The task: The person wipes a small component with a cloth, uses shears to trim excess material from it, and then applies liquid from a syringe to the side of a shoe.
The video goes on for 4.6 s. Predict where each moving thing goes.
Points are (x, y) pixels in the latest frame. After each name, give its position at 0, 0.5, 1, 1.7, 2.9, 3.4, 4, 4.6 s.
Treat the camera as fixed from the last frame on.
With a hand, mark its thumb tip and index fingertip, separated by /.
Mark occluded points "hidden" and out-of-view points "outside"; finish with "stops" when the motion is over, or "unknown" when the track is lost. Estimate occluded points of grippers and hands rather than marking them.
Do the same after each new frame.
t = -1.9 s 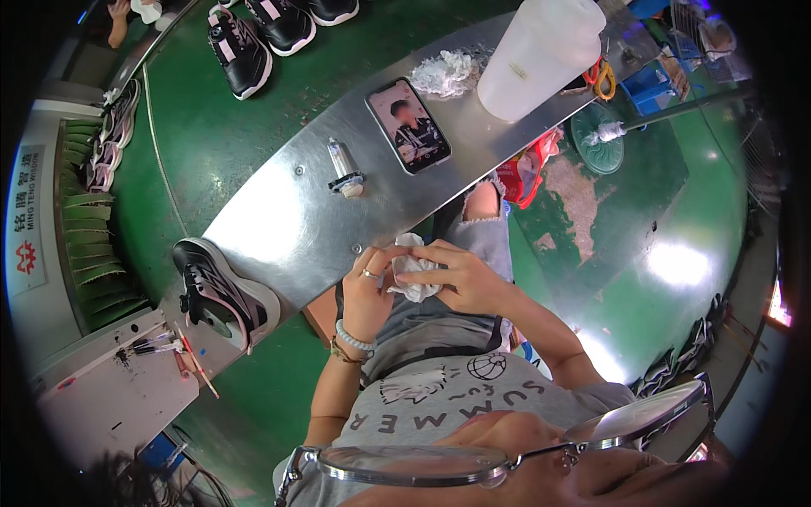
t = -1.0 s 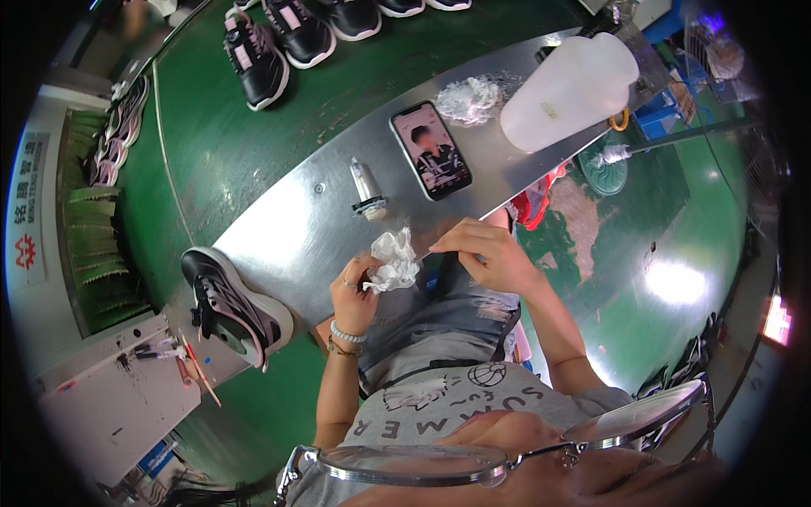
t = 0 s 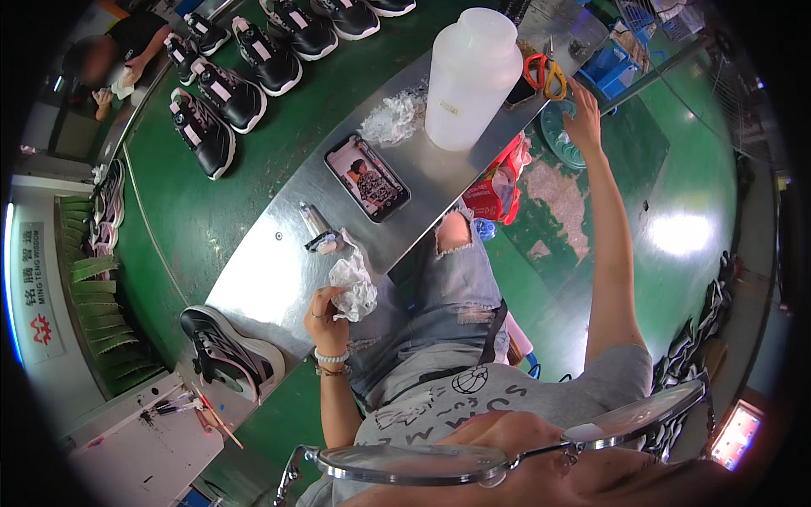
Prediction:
crumpled white cloth: (354, 286) (356, 285) (371, 288) (421, 305) (395, 300) (400, 298) (406, 307) (406, 316)
shears with red and yellow handles: (544, 74) (545, 74) (601, 97) (397, 375) (406, 314) (385, 320) (302, 365) (304, 370)
left hand: (338, 308)/(340, 290) (342, 303)/(343, 288) (355, 306)/(355, 292) (410, 309)/(411, 296) (387, 306)/(388, 294) (386, 304)/(388, 293) (389, 308)/(387, 299) (393, 315)/(391, 307)
right hand: (571, 111)/(570, 79) (571, 98)/(558, 76) (614, 78)/(611, 75) (555, 182)/(524, 160) (547, 220)/(531, 217) (560, 219)/(535, 208) (539, 231)/(515, 219) (541, 235)/(516, 226)

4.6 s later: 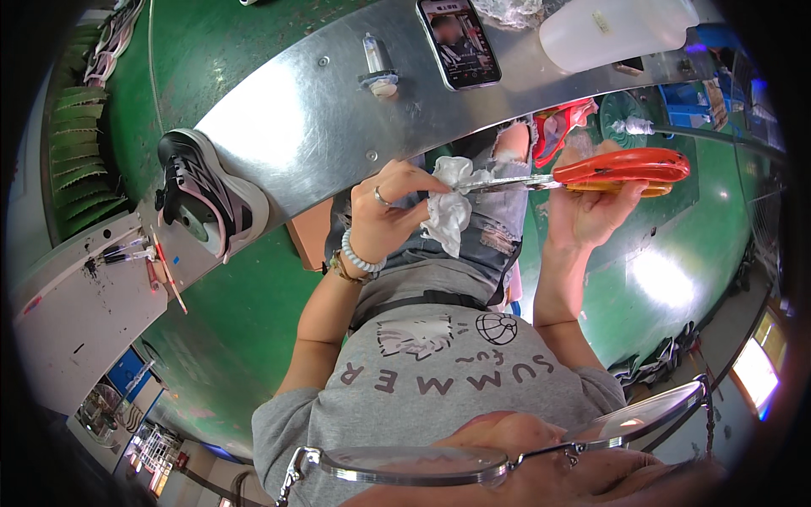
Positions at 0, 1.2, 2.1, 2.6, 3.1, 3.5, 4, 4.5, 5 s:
crumpled white cloth: (450, 205) (451, 217) (438, 160) (393, 143) (392, 127) (368, 134) (355, 148) (372, 129) (400, 104)
shears with red and yellow handles: (596, 175) (591, 211) (725, 150) (664, 61) (689, 56) hidden hidden hidden hidden
left hand: (432, 198)/(439, 187) (433, 212)/(449, 200) (430, 167)/(421, 148) (392, 154)/(376, 140) (397, 147)/(391, 142) (378, 150)/(367, 133) (363, 158)/(359, 150) (381, 160)/(366, 134) (412, 130)/(402, 118)
right hand: (648, 187)/(622, 165) (619, 205)/(613, 213) (729, 170)/(736, 161) (692, 72)/(691, 49) (689, 45)/(686, 34) (662, 25)/(658, 16) (673, 94)/(670, 82) (148, 125)/(112, 191) (152, 199)/(151, 199)

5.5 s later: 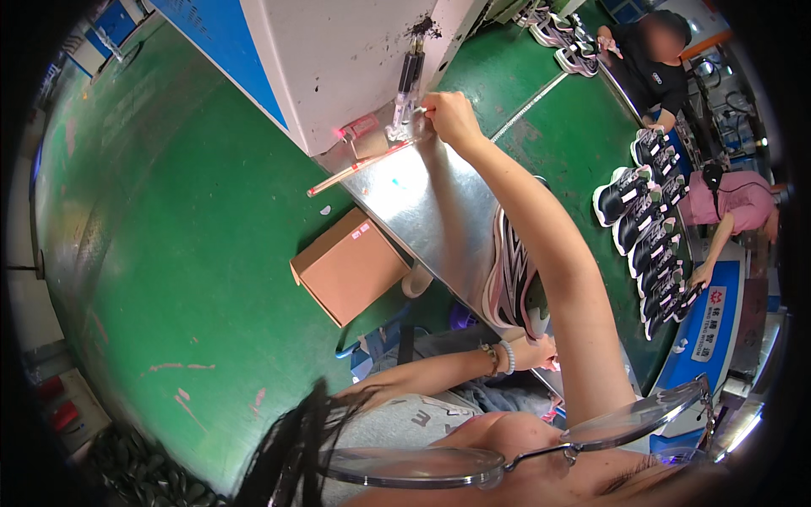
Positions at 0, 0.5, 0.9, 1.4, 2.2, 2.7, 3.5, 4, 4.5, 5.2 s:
crumpled white cloth: (555, 364) (562, 347) (538, 354) (544, 360) (551, 372) (551, 378) (566, 366) (565, 381) (571, 392) (580, 401)
left hand: (553, 370)/(552, 363) (551, 358)/(554, 352) (530, 353)/(540, 354) (528, 355)/(543, 358) (540, 377)/(550, 378) (541, 388)/(548, 387) (552, 372)/(568, 375) (552, 386)/(565, 384) (553, 401)/(569, 397) (560, 410)/(571, 405)
right hand: (432, 111)/(423, 106) (596, 285)/(597, 276) (548, 357)/(552, 352) (549, 369)/(557, 364) (538, 384)/(546, 381) (532, 386)/(539, 378) (542, 381)/(556, 378) (555, 391)/(559, 391) (561, 401)/(563, 404) (570, 409)/(574, 414)

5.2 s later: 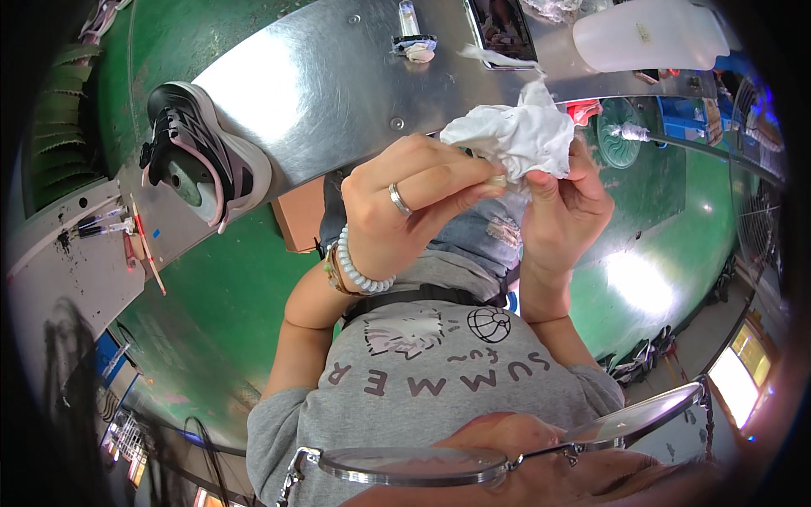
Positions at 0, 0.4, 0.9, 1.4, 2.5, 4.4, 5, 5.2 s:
crumpled white cloth: (517, 136) (520, 142) (521, 146) (497, 137) (476, 150) (437, 131) (439, 135) (440, 154)
small yellowish nozzle tip: (498, 181) (477, 174) (476, 177) (463, 144) (448, 194) hidden (479, 168) (477, 169)
thin metal pin: hidden hidden hidden hidden hidden (489, 157) (508, 149) (508, 152)
left hand: (485, 193)/(489, 171) (469, 189)/(476, 161) (467, 193)/(482, 176) (454, 153)/(459, 140) (439, 207)/(439, 194) (457, 170)/(449, 165) (466, 181)/(458, 169) (458, 184)/(455, 166)
right hand: (518, 164)/(538, 163) (533, 164)/(542, 160) (531, 157)/(545, 152) (524, 173)/(537, 167) (503, 159)/(526, 152) (490, 159)/(490, 145) (514, 161)/(505, 135) (511, 164)/(501, 138)

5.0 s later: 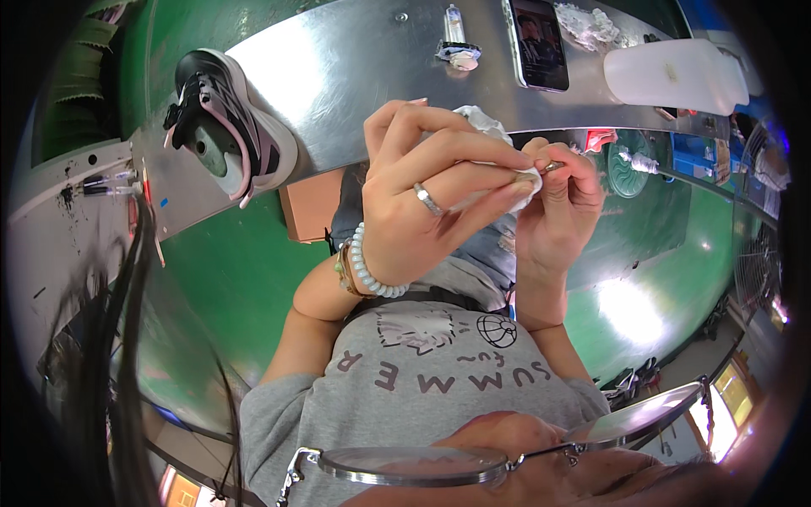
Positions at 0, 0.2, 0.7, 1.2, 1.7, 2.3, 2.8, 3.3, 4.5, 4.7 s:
crumpled white cloth: (492, 142) (492, 160) (525, 181) (517, 163) (519, 180) (514, 192) (508, 192) (504, 171) (525, 141) (507, 136)
small yellowish nozzle tip: (525, 180) (525, 180) (529, 198) (524, 202) (523, 213) hidden hidden (510, 187) (477, 159) (473, 155)
thin metal pin: (553, 166) (553, 169) (551, 184) (548, 201) (545, 218) hidden hidden hidden hidden hidden
left hand: (509, 190)/(508, 177) (503, 192)/(507, 174) (506, 204)/(506, 192) (492, 203)/(509, 189) (494, 222)/(511, 202) (483, 245)/(507, 224) (473, 242)/(503, 223) (478, 187)/(495, 179) (488, 174)/(487, 161) (465, 161)/(465, 151)
right hand: (557, 178)/(551, 153) (554, 181)/(548, 155) (545, 184)/(544, 167) (532, 189)/(540, 179) (536, 233)/(543, 205) (530, 240)/(539, 220) (527, 237)/(530, 212) (524, 189)/(528, 174) (589, 155)/(579, 139) (582, 147)/(575, 131)

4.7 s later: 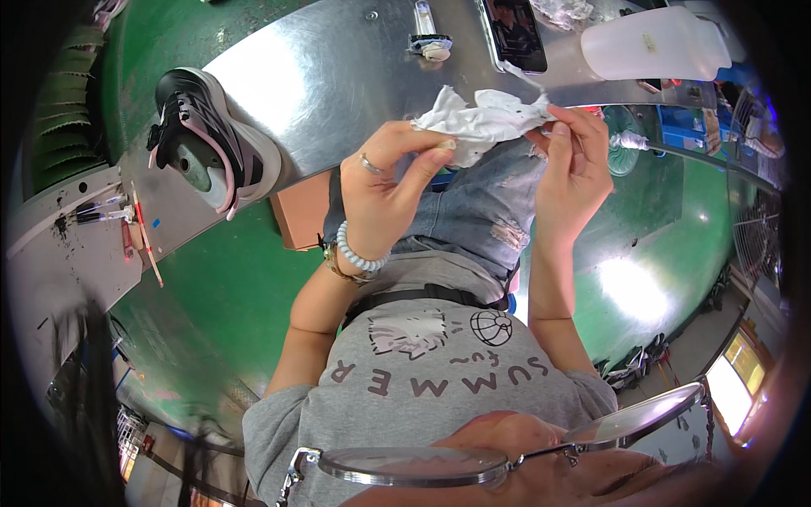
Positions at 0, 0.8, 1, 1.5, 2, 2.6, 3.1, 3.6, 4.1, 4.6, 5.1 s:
crumpled white cloth: (482, 122) (463, 94) (462, 127) (475, 138) (483, 135) (480, 145) (433, 147) (472, 148) (484, 198) (493, 211) (510, 235)
small yellowish nozzle tip: (449, 144) (435, 179) (449, 141) (422, 129) hidden hidden hidden hidden hidden hidden hidden
left hand: (441, 152)/(440, 141) (435, 182)/(441, 179) (448, 156)/(453, 145) (419, 140)/(427, 132) (459, 159)/(460, 157) (443, 156)/(437, 152) (428, 157)/(409, 162) (446, 195)/(446, 194) (472, 193)/(471, 188) (474, 196)/(483, 176) (477, 223)/(485, 198)
right hand: (561, 124)/(552, 109) (533, 115)/(519, 113) (517, 119)/(504, 122) (536, 118)/(526, 116) (544, 157)/(539, 152) (545, 199)/(540, 185) (602, 186)/(586, 169) (470, 129)/(470, 118) (510, 169)/(522, 160) (515, 169)/(516, 166) (509, 210)/(525, 197)

